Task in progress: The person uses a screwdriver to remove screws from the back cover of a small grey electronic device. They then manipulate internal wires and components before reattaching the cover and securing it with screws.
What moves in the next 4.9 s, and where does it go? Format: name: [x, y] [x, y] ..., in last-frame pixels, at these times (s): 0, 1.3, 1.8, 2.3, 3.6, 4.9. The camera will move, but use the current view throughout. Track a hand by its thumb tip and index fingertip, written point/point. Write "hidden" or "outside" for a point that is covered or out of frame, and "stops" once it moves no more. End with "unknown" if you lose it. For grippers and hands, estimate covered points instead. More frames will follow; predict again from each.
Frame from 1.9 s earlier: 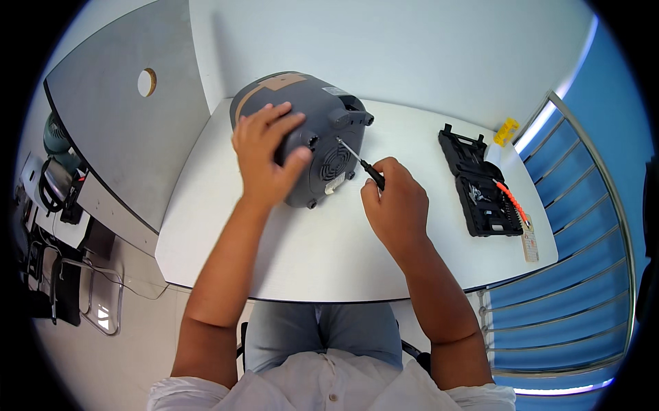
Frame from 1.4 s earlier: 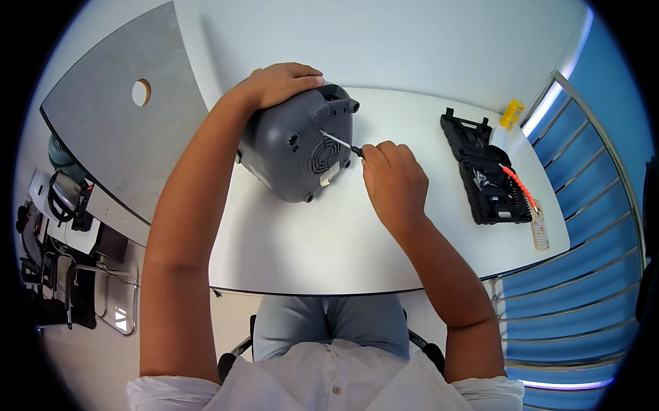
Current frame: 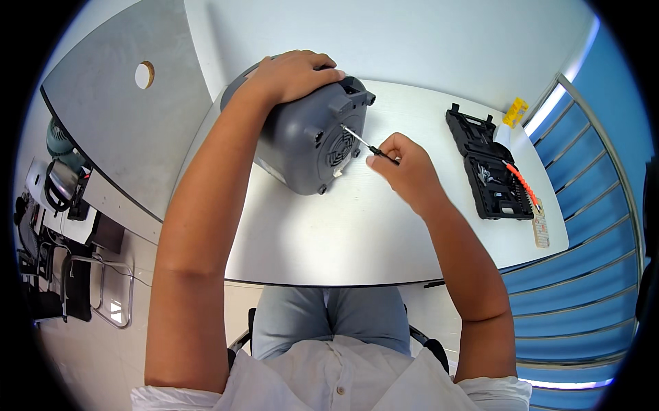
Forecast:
right hand: [375, 160]/[380, 164] [376, 152]/[378, 163] [392, 159]/[390, 157] [375, 156]/[382, 159] [378, 156]/[387, 154] [379, 148]/[379, 162]

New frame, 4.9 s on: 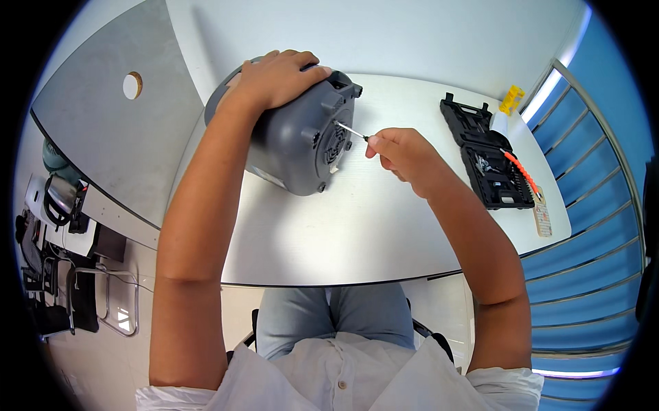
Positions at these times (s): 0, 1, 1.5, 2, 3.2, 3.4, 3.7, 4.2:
black-handled screwdriver: [367, 139] [358, 143] [363, 142] [364, 137] [370, 126] [372, 126] [370, 127] [361, 142]
right hand: [372, 143]/[373, 157] [356, 150]/[371, 161] [365, 152]/[377, 155] [362, 146]/[380, 154] [376, 134]/[385, 137] [372, 134]/[385, 141] [370, 131]/[385, 146] [364, 141]/[364, 161]

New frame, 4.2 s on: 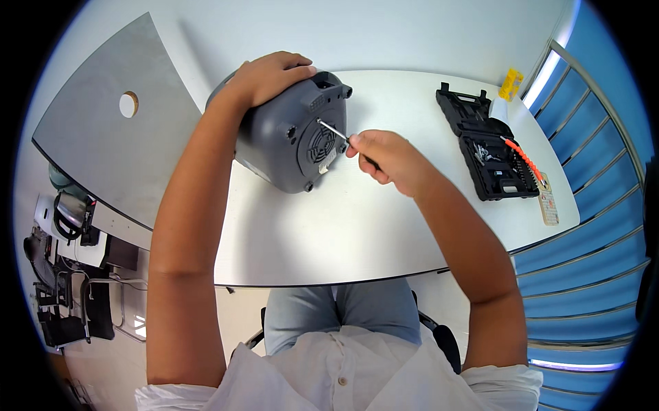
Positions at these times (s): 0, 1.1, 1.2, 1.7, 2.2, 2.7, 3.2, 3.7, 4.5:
black-handled screwdriver: [349, 142] [330, 157] [328, 157] [330, 156] [331, 155] [337, 167] [343, 151] [357, 148] [377, 152]
left hand: [310, 69]/[304, 67] [292, 72]/[295, 64] [292, 72]/[295, 64] [292, 73]/[295, 64] [292, 73]/[294, 65] [293, 77]/[295, 66] [297, 78]/[293, 69] [305, 76]/[295, 68] [331, 83]/[317, 83]
right hand: [351, 141]/[354, 160] [339, 160]/[334, 180] [338, 160]/[334, 180] [337, 163]/[334, 180] [339, 159]/[336, 178] [341, 160]/[334, 177] [344, 161]/[360, 165] [362, 140]/[363, 162] [379, 158]/[382, 168]

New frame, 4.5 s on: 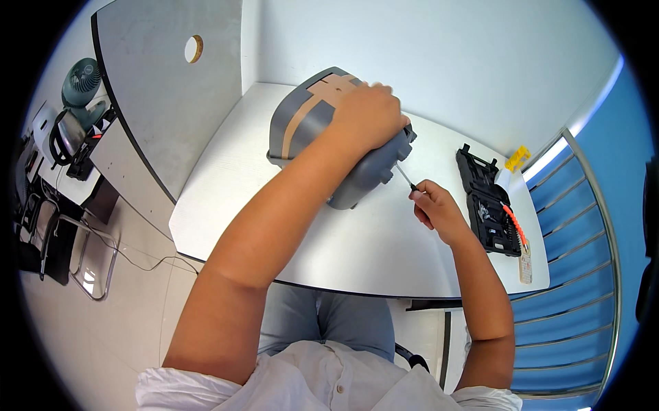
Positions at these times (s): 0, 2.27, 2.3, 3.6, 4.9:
black-handled screwdriver: [414, 188] [401, 181] [401, 182] [400, 181] [392, 175]
left hand: [402, 119]/[386, 113] [384, 108]/[387, 102] [384, 108]/[387, 103] [383, 106]/[385, 101] [386, 102]/[382, 97]
right hand: [414, 194]/[413, 203] [401, 189]/[408, 193] [398, 191]/[404, 197] [397, 193]/[411, 194] [388, 185]/[394, 182]

